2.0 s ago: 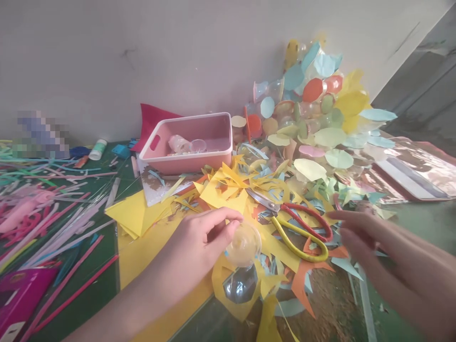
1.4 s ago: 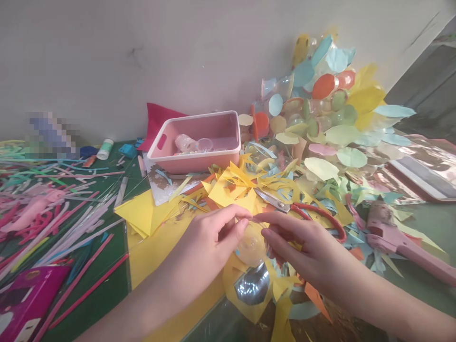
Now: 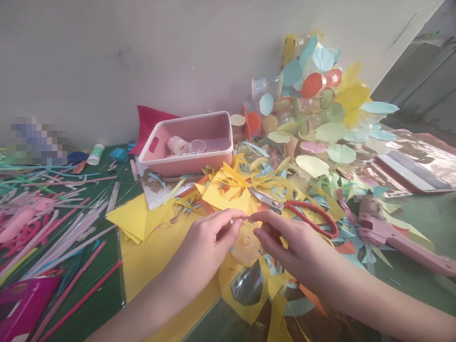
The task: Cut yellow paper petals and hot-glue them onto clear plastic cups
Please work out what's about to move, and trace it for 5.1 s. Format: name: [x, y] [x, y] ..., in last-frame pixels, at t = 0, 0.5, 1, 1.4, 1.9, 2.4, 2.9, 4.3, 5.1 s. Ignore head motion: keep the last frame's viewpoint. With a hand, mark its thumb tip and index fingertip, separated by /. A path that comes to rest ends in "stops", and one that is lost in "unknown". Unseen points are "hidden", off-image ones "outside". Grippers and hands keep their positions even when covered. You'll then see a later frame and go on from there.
pink hot glue gun: [379, 228] [379, 228] [379, 228] [379, 228] [379, 228] [379, 228] [379, 228] hidden outside
creased yellow paper square: [135, 217] [135, 217] [135, 217] [135, 217] [135, 217] [135, 217] hidden [69, 222] [126, 223]
left hand: [240, 221]/[249, 219] [242, 221]/[250, 221] [237, 262]/[239, 236] [252, 257]/[242, 244] [253, 258]/[242, 243] [251, 257]/[240, 242] [172, 219]/[168, 199] [32, 226]/outside unknown
right hand: [257, 230]/[249, 228] [249, 252]/[249, 234] [256, 254]/[250, 227] [257, 253]/[251, 227] [259, 251]/[250, 224] [260, 254]/[247, 221] [256, 258]/[247, 215] unknown

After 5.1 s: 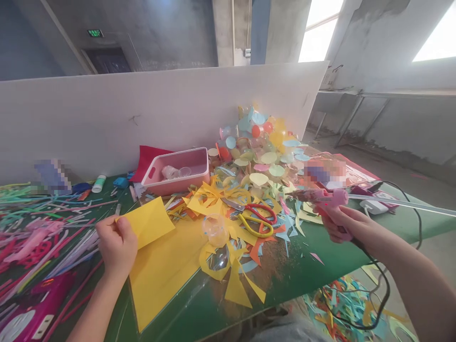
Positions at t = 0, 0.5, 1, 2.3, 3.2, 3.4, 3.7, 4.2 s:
pink hot glue gun: [329, 201] [285, 226] [259, 221] [266, 227] [263, 235] [264, 234] [265, 230] [249, 232]
creased yellow paper square: [136, 225] [152, 226] [155, 226] stops
right hand: [324, 207]/[332, 228] [276, 233]/[276, 255] [249, 230]/[267, 255] [255, 235]/[261, 257] [252, 244]/[266, 263] [252, 243]/[270, 266] [254, 240]/[258, 257] [237, 239]/[232, 246]

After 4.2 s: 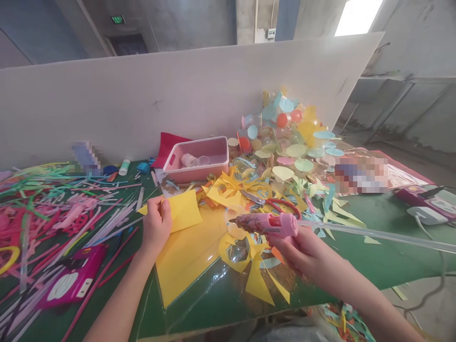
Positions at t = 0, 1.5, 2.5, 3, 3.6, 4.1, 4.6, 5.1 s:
pink hot glue gun: [276, 226] [265, 209] [267, 203] [306, 219] [291, 224] [295, 227] [300, 232] [300, 232]
creased yellow paper square: [180, 211] [180, 211] [180, 212] [178, 205] [219, 211] [231, 210] [235, 215] [222, 221]
left hand: [166, 203]/[164, 202] [167, 203]/[164, 202] [167, 203]/[165, 203] [160, 195]/[158, 197] [199, 194]/[194, 197] [214, 196]/[210, 203] [218, 201]/[215, 206] [196, 199]/[201, 202]
right hand: [266, 233]/[257, 238] [259, 219]/[271, 236] [261, 211]/[271, 229] [308, 224]/[304, 223] [292, 222]/[292, 229] [250, 206]/[264, 221] [254, 202]/[260, 211] [218, 250]/[219, 204]

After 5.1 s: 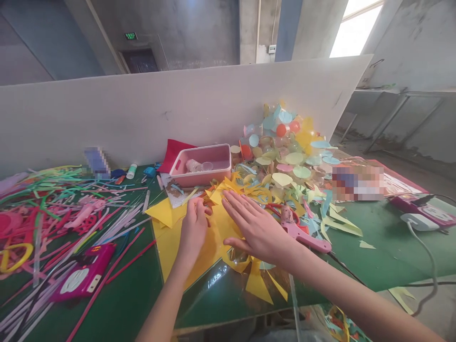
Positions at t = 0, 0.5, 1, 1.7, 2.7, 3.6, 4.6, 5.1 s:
pink hot glue gun: [296, 232] [296, 232] [294, 231] [292, 230] [339, 208] stops
creased yellow paper square: [224, 222] [225, 223] [237, 221] [226, 226] [230, 218] [223, 210] [225, 203] [230, 204]
scissors with red and yellow handles: [265, 210] [265, 210] [265, 210] [265, 210] [265, 210] [266, 201] [269, 214] [268, 213]
left hand: [201, 201]/[205, 204] [200, 202]/[205, 205] [223, 207]/[218, 209] [221, 222]/[218, 212] [227, 219]/[220, 218] [222, 206]/[213, 205] [227, 200]/[214, 198] [231, 202]/[221, 198]
right hand: [221, 248]/[222, 206] [220, 246]/[223, 205] [278, 218]/[267, 206] [305, 240]/[298, 228] [352, 214]/[345, 208] [273, 211]/[278, 214] [265, 221]/[280, 234] [269, 218]/[275, 235]

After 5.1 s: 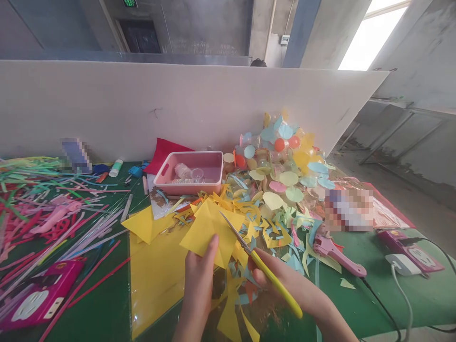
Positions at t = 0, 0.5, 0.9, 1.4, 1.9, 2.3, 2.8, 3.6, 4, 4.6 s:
left hand: [214, 233]/[205, 222] [218, 233]/[212, 223] [220, 236]/[216, 226] [220, 239]/[215, 229] [218, 241]/[217, 234] [216, 244]/[215, 236] [213, 242]/[205, 223] [209, 242]/[205, 230] [218, 241]/[214, 236] [220, 238]/[213, 228]
right hand: [250, 270]/[256, 278] [251, 267]/[256, 275] [254, 272]/[254, 274] [255, 280]/[258, 279] [253, 275]/[260, 282] [250, 274]/[261, 284] [249, 270]/[262, 280] [247, 277]/[263, 280] [246, 279]/[261, 281] [250, 276]/[256, 284]

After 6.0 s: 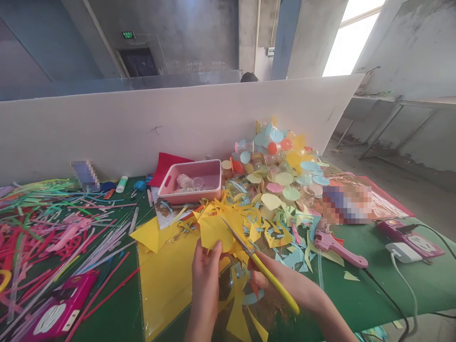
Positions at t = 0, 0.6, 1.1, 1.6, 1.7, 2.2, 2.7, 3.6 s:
right hand: [250, 274]/[255, 283] [245, 264]/[254, 280] [248, 267]/[253, 275] [244, 268]/[259, 278] [243, 264]/[260, 278] [236, 265]/[259, 279] unknown

